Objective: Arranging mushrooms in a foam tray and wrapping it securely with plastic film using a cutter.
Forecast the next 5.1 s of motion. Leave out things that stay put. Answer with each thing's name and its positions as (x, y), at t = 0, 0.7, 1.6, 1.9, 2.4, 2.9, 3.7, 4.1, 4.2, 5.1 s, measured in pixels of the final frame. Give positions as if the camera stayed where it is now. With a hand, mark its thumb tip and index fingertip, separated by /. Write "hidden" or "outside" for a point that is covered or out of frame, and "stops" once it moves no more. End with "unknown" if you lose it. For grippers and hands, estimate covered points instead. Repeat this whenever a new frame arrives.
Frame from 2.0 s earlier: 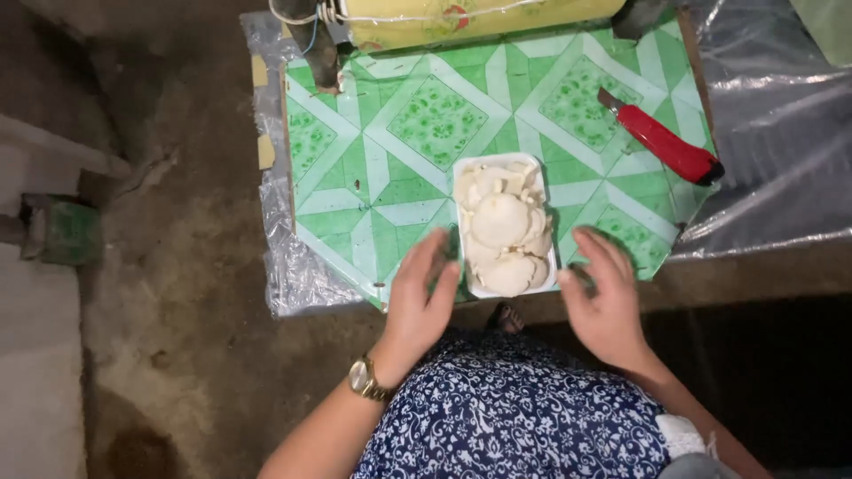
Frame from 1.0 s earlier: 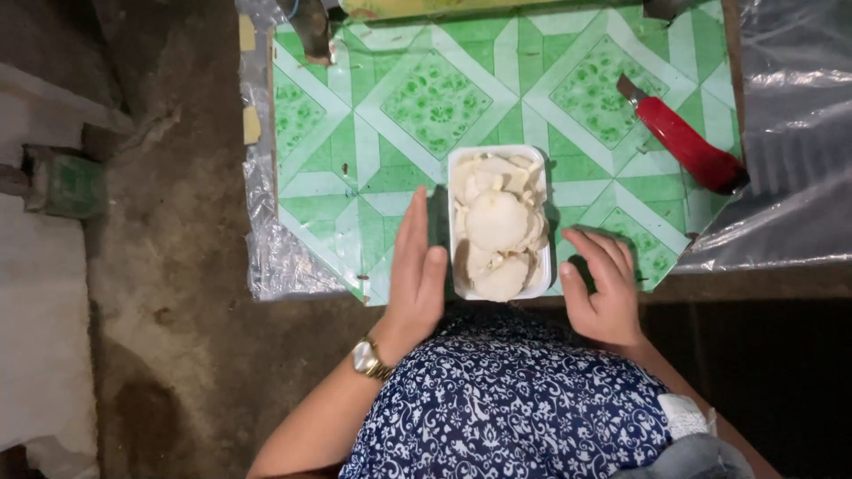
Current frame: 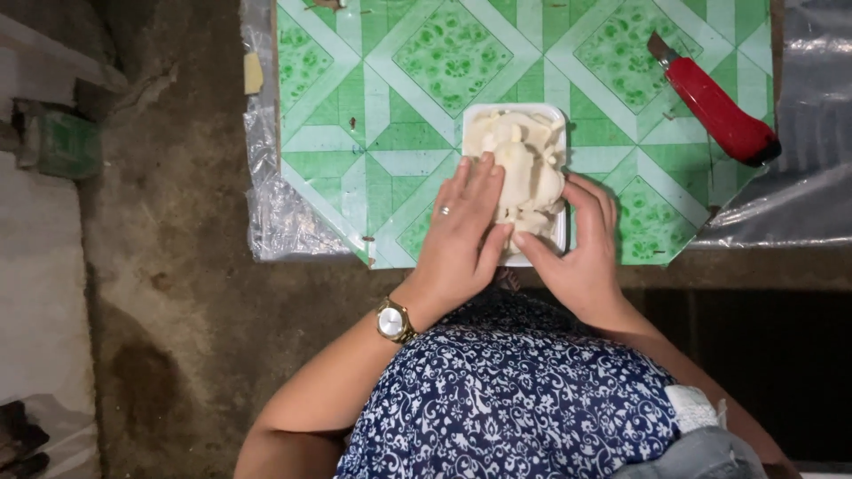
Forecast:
left hand: (507, 226)/(498, 169) (487, 256)/(470, 206) (450, 197)/(462, 159) (457, 184)/(465, 128) (464, 213)/(464, 185) (475, 227)/(474, 204) (466, 239)/(471, 216) (462, 243)/(466, 216) (459, 244)/(464, 217) outside
right hand: (519, 236)/(560, 186) (544, 253)/(565, 206) (547, 235)/(556, 192) (545, 235)/(556, 194) (562, 230)/(565, 191) (576, 222)/(574, 190) (563, 230)/(569, 201) (557, 230)/(562, 201) (555, 230)/(559, 202) outside

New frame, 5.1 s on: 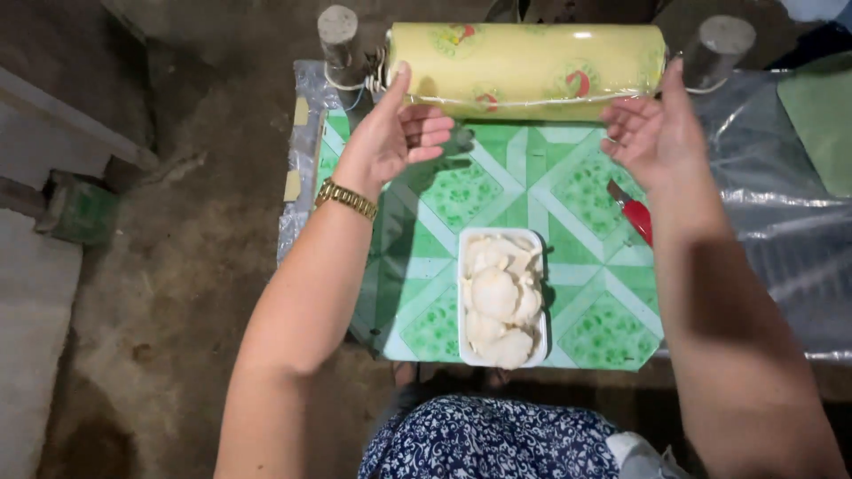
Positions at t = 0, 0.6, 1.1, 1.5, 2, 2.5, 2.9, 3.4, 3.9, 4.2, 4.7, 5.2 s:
red utility cutter: (636, 216) (636, 216) (636, 216) (636, 216) (636, 216) (636, 216) (601, 216) (472, 142) (476, 117) (599, 112) (652, 189) (621, 235)
yellow roll of plastic film: (526, 69) (515, 96) hidden hidden hidden hidden (492, 119) stops
sheet of clear plastic film: (526, 105) (520, 121) (510, 249) (522, 223) (484, 244) (497, 238) (497, 238) (491, 238) (492, 242) (500, 239) (498, 267) (498, 270)
left hand: (403, 67)/(443, 108) (419, 87)/(430, 121) (405, 351)/(404, 378) (386, 399)/(399, 411) (407, 362)/(410, 389) (380, 382)/(381, 406) (368, 204)/(370, 225) (404, 146)/(401, 158) (398, 150)/(399, 155) (399, 149)/(396, 161) (404, 170)/(413, 176) (417, 258)/(427, 261)
right hand: (684, 64)/(619, 99) (632, 133)/(636, 132) (736, 465)/(767, 467) (691, 430)/(661, 446) (581, 362)/(566, 384) (628, 389)/(618, 390) (616, 232)/(612, 206) (481, 152)/(463, 138) (477, 120)/(475, 126) (597, 122)/(591, 113) (650, 197)/(637, 180) (575, 303)/(567, 286)

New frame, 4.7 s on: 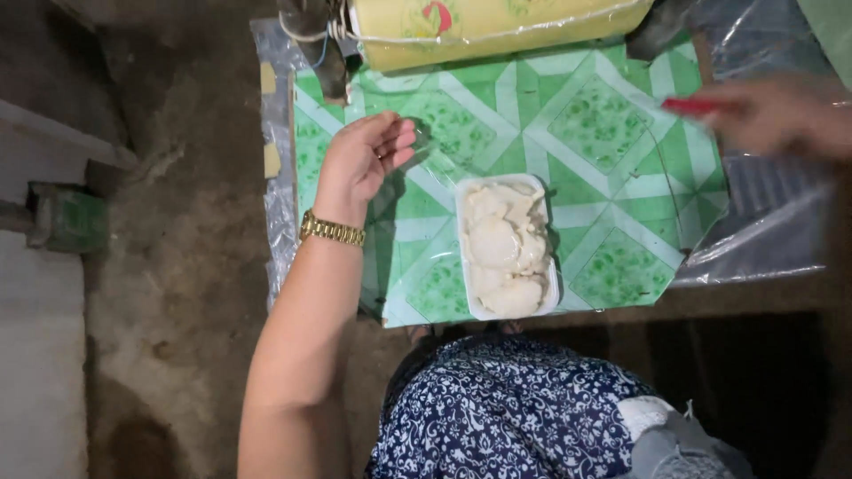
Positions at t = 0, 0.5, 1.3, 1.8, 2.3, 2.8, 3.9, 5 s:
white foam tray of mushrooms: (506, 246) (506, 246) (511, 266) (529, 274) (556, 272) (548, 284) (554, 276) (544, 304)
red utility cutter: (708, 106) (668, 171) stops
sheet of clear plastic film: (513, 224) (510, 237) (511, 259) (528, 268) (547, 268) (538, 278) (527, 278) (535, 296)
left hand: (392, 113)/(405, 120) (411, 229)/(424, 232) (469, 251)/(493, 245) (472, 254)/(510, 254) (501, 249)/(514, 244) (478, 215)/(483, 218) (436, 236)/(451, 233) (507, 235)/(514, 230)
right hand: (704, 117)/(687, 95) (606, 263)/(598, 243) (564, 253)/(541, 254) (586, 245)/(524, 229) (584, 264)/(532, 245) (575, 273)/(537, 246) (533, 292)/(531, 249) (538, 301)/(562, 243)

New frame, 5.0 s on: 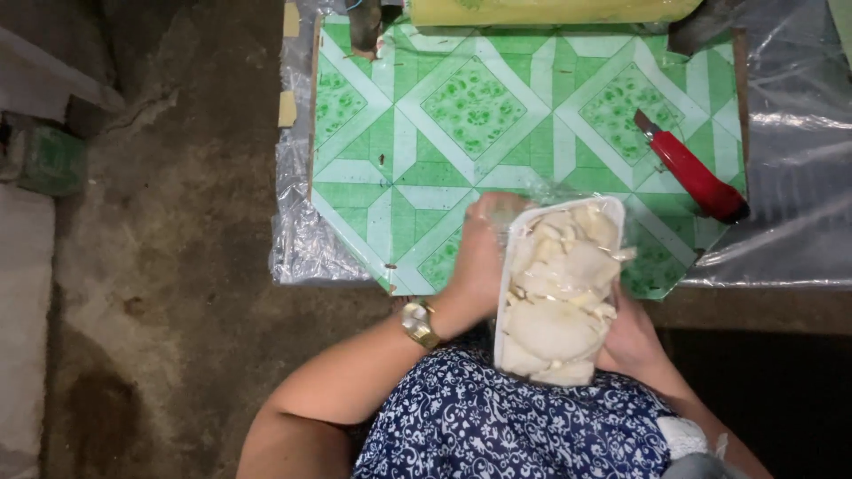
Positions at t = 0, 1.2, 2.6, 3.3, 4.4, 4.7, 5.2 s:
white foam tray of mushrooms: (559, 290) (573, 277) (486, 259) (488, 244) (534, 288) (516, 255) (504, 199)
sheet of clear plastic film: (554, 279) (571, 260) (500, 255) (495, 244) (536, 277) (517, 245) (504, 199)
left hand: (531, 213)/(538, 209) (486, 175)/(495, 185) (468, 227)/(500, 228) (476, 221)/(492, 216) (515, 255)/(529, 253) (517, 209)/(525, 222) (495, 132)/(484, 167)
right hand: (551, 287)/(581, 231) (571, 298)/(611, 237) (590, 185)/(581, 196) (569, 214)/(558, 221) (582, 224)/(570, 216) (580, 231)/(570, 217) (498, 280)/(549, 202)

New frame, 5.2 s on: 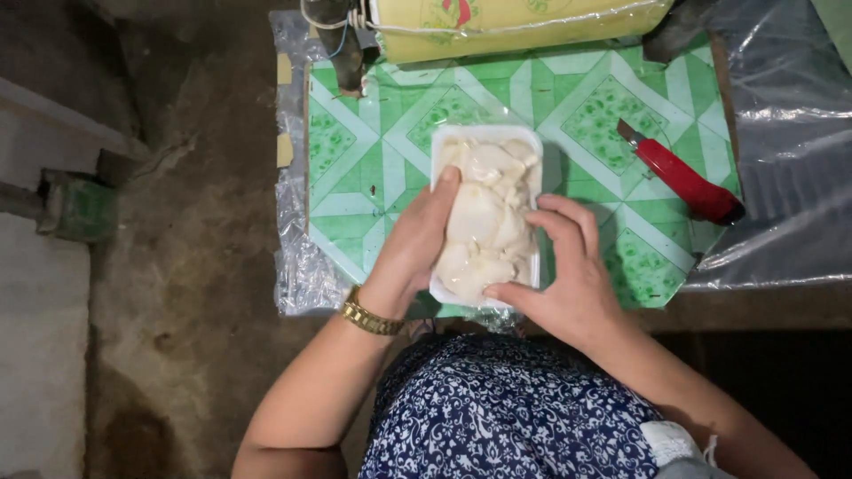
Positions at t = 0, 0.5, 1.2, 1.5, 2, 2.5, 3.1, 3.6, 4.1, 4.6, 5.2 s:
white foam tray of mushrooms: (486, 216) (509, 186) (500, 232) (498, 236) (501, 240) (505, 239) (495, 243) stops
sheet of clear plastic film: (486, 216) (512, 173) (510, 230) (506, 236) (506, 238) (511, 239) (502, 241) (501, 236) (505, 235) stops
left hand: (463, 156)/(466, 186) (519, 212)/(479, 174) (551, 237)/(524, 164) (538, 218)/(534, 184) (568, 236)/(557, 211) (555, 210)/(553, 219) (544, 213)/(544, 229) (552, 244)/(555, 236) (536, 202)/(523, 250) (537, 207)/(521, 259) (557, 221)/(549, 221)
right hand: (490, 294)/(532, 215) (550, 250)/(516, 213) (624, 238)/(631, 234) (657, 233)/(685, 214) (612, 220)/(619, 186) (582, 289)/(574, 254) (561, 255)/(574, 242) (568, 222)/(573, 225) (613, 253)/(599, 257) (662, 202)/(661, 222) (683, 192)/(694, 199)

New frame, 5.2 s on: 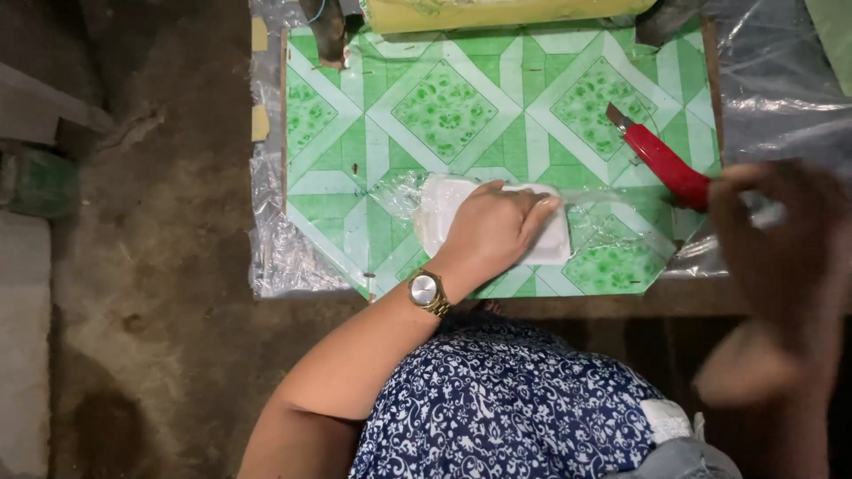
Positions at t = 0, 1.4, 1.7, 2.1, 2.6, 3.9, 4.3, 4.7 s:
sheet of clear plastic film: (506, 220) (511, 224) (512, 222) (498, 219) (500, 220) (489, 213) (505, 219) (501, 222)
left hand: (557, 205)/(546, 204) (538, 243)/(544, 240) (464, 175)/(473, 165) (429, 213)/(425, 205) (477, 205)/(467, 208) (346, 190)/(349, 182) (429, 210)/(442, 156) (434, 232)/(427, 221)
right hand: (680, 177)/(691, 184) (507, 237)/(506, 203) (521, 212)/(500, 203) (522, 199)/(497, 193) (520, 214)/(495, 201) (505, 232)/(487, 217) (508, 229)/(490, 217) (523, 211)/(499, 206)

